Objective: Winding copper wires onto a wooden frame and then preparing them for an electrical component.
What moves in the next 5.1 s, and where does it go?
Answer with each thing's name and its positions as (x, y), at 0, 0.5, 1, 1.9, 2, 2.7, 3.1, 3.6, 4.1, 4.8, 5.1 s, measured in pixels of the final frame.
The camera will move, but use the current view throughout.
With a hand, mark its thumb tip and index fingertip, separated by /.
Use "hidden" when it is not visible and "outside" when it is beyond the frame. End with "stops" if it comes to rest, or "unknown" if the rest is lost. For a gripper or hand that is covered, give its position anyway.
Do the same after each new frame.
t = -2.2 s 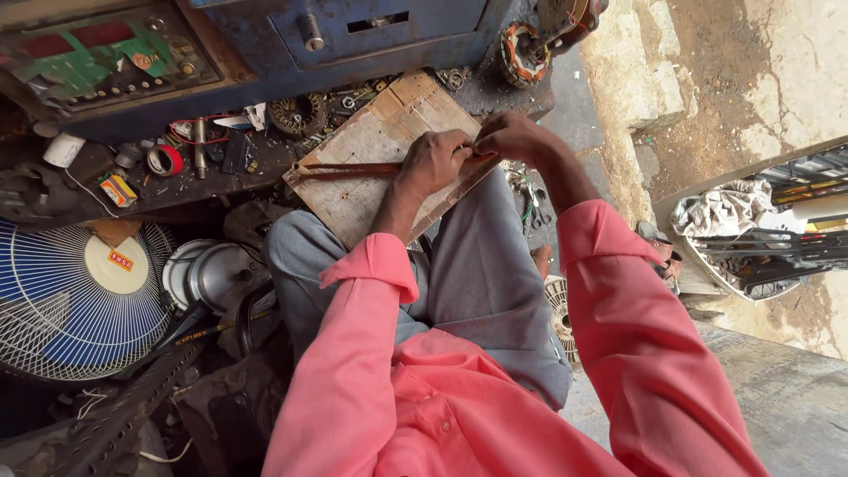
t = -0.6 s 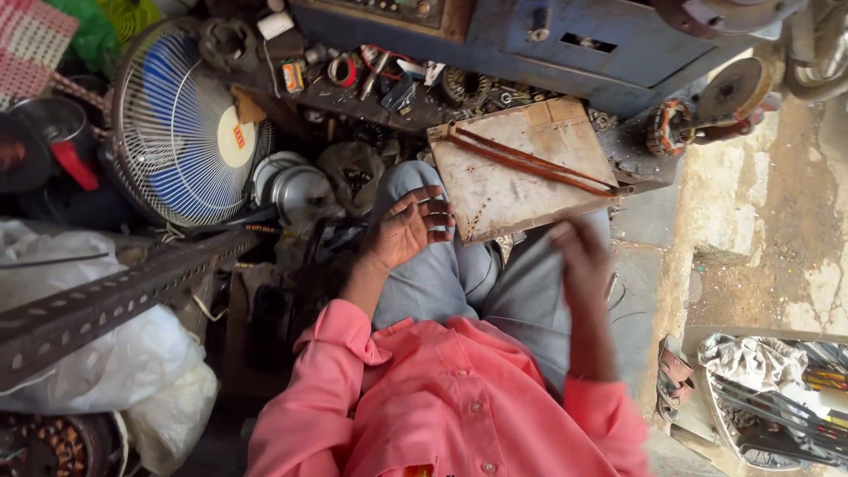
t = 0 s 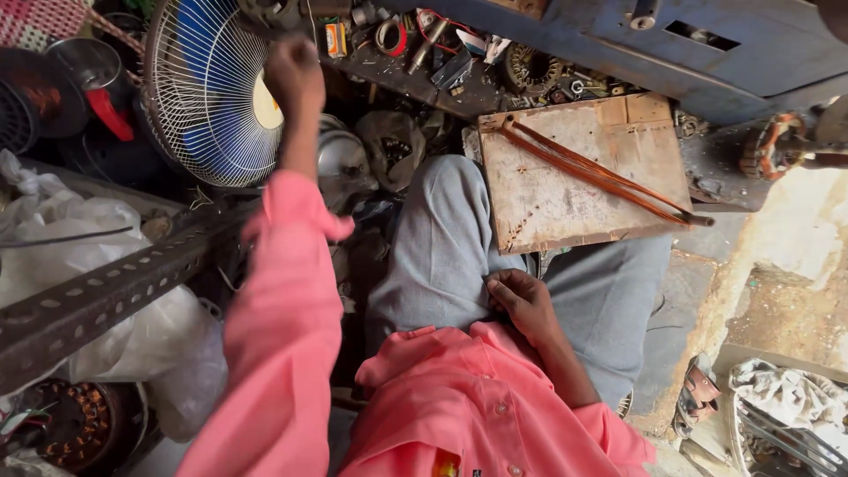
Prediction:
left hand: (313, 46)/(310, 43) (305, 27)/(295, 23) unknown
right hand: (491, 282)/(487, 285) (493, 282)/(488, 287) (494, 279)/(489, 282) (581, 307)/(582, 293) (605, 302)/(605, 294) (670, 182)/(668, 179) (672, 203)/(668, 199) (676, 207)/(667, 199) (677, 196)/(678, 193) (665, 202)/(661, 201) (678, 206)/(666, 199)

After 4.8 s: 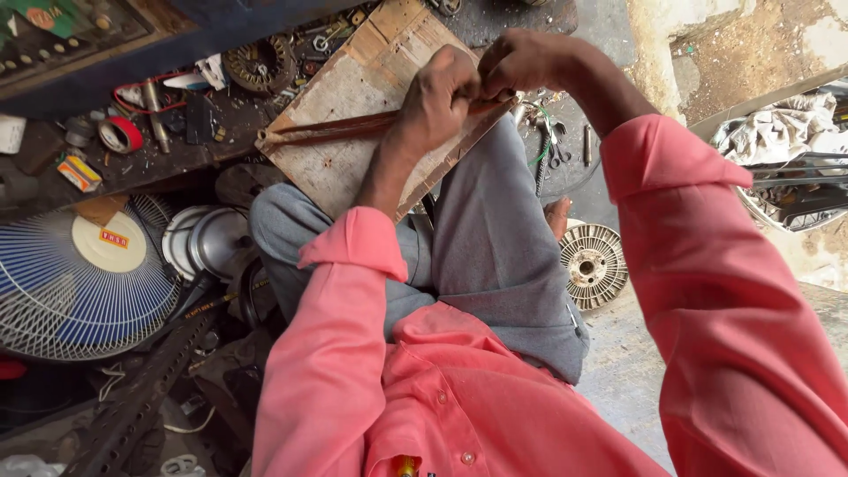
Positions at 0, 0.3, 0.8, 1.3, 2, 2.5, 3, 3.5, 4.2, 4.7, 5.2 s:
left hand: (466, 94)/(477, 80) (491, 96)/(485, 97) (475, 92)/(470, 88) (479, 93)/(468, 92) (476, 98)/(469, 66) (472, 93)/(463, 65) (476, 92)/(466, 53) (471, 69)/(467, 56) (473, 72)/(467, 60) (476, 81)/(471, 64) (475, 82)/(470, 63)
right hand: (484, 93)/(484, 91) (493, 92)/(482, 91) (488, 87)/(492, 79) (483, 104)/(485, 98) (488, 91)/(497, 87) (489, 94)/(489, 94) (488, 93)/(491, 93) (500, 122)/(501, 115) (499, 126)/(513, 102) (491, 104)/(490, 92) (489, 102)/(491, 96)

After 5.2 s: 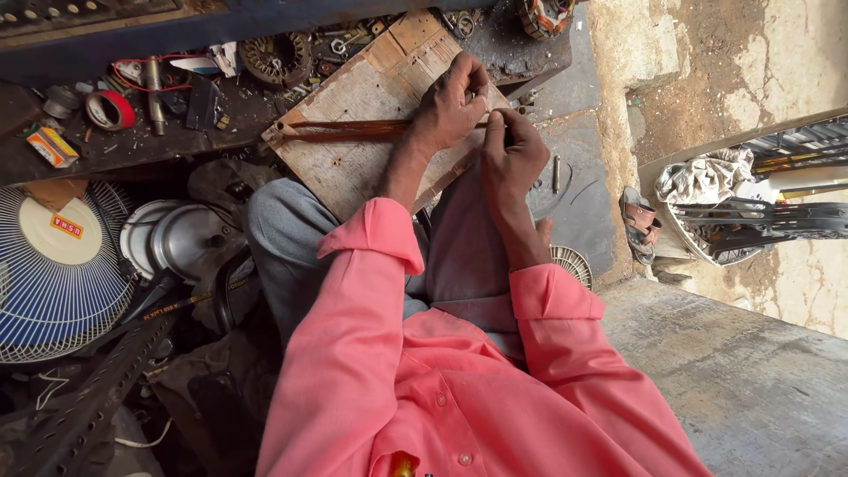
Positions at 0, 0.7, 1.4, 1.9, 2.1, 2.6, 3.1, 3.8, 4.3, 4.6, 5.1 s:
left hand: (480, 96)/(478, 78) (481, 100)/(477, 81) (481, 97)/(483, 74) (479, 100)/(485, 63) (485, 105)/(490, 62) (481, 108)/(486, 73) (478, 102)/(483, 69) (478, 99)/(482, 70) (488, 114)/(490, 105) (494, 113)/(496, 107) (338, 199)/(334, 181)
right hand: (494, 115)/(496, 110) (489, 116)/(492, 108) (484, 112)/(488, 103) (489, 111)/(490, 105) (489, 110)/(490, 106) (489, 110)/(498, 107) (487, 111)/(488, 109) (497, 123)/(497, 118) (506, 135)/(496, 129) (500, 145)/(494, 136) (427, 268)/(426, 243)

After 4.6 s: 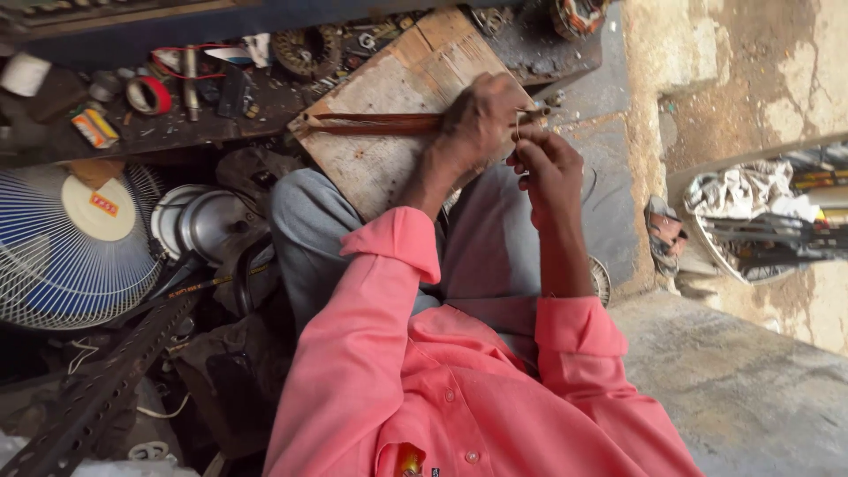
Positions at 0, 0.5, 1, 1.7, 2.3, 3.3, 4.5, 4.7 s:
wooden board with copper wire coil: (408, 122) (408, 122) (408, 122) (408, 122) (434, 170) (392, 154) (379, 150) (384, 149)
blue metal cabinet door: hidden outside outside outside outside outside (498, 32) (504, 49)
piece of white thread: (517, 129) hidden hidden hidden hidden (430, 194) stops
left hand: (520, 112)/(522, 105) (359, 191)/(356, 173) (259, 214)/(255, 195) (270, 221)/(267, 203) (259, 218)/(258, 203) (197, 228)/(205, 212) (507, 153)/(508, 88) (507, 152)/(509, 91)
right hand: (524, 145)/(518, 135) (443, 264)/(443, 239) (407, 268)/(402, 257) (429, 231)/(422, 221) (482, 240)/(475, 240) (419, 210)/(405, 203) (426, 223)/(415, 219) (428, 226)/(415, 219)

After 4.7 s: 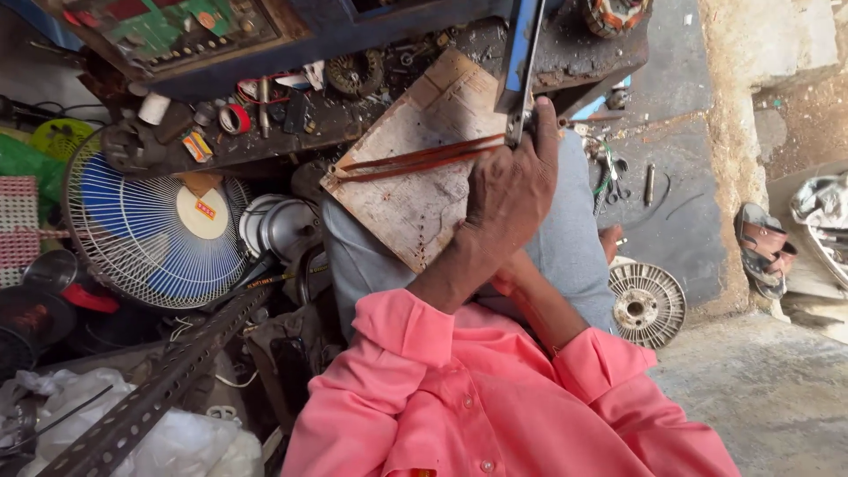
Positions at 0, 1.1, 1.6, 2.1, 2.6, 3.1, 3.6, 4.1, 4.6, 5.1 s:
blue metal cabinet door: (522, 60) outside outside outside outside outside outside outside stops
orange-handled scissors: hidden hidden hidden hidden hidden hidden (255, 79) (311, 237) (537, 268) (561, 263)
piece of white thread: (446, 198) (446, 198) (446, 198) (446, 198) (446, 198) (446, 198) (446, 198) (455, 209) (463, 218) (469, 225)
left hand: (538, 157)/(535, 98) (496, 158)/(500, 111) outside unknown
right hand: (470, 229)/(458, 222) (506, 201)/(537, 165) (488, 159)/(538, 96) (480, 157)/(524, 90) (482, 160)/(522, 90) (482, 159)/(523, 88) (401, 70)/(417, 14) (345, 152)/(353, 116) (564, 237)/(533, 225) (591, 286)/(565, 225)

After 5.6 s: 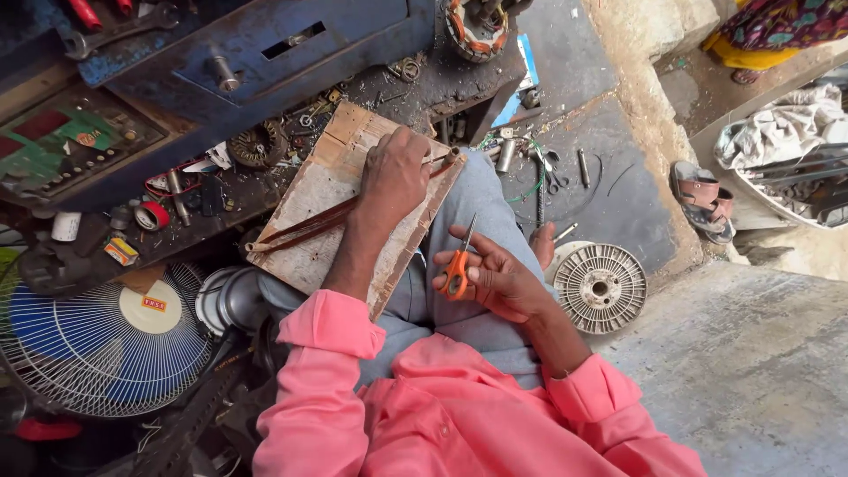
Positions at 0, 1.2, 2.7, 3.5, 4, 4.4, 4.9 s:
orange-handled scissors: (460, 265) (435, 193) (459, 207) (412, 92) stops
piece of white thread: hidden hidden (360, 243) (381, 281) (395, 307) (358, 312) (353, 323)
left hand: (428, 168)/(423, 155) (421, 155)/(419, 150) (339, 164)/(329, 147) (317, 289)/(319, 281) (260, 326)/(222, 316) (357, 328)/(331, 305) (328, 327)/(304, 304)
right hand: (472, 273)/(452, 230) (446, 194)/(424, 182) (462, 218)/(451, 178) (365, 163)/(358, 125) (515, 289)/(513, 292) (381, 342)/(374, 309) (386, 328)/(376, 319)

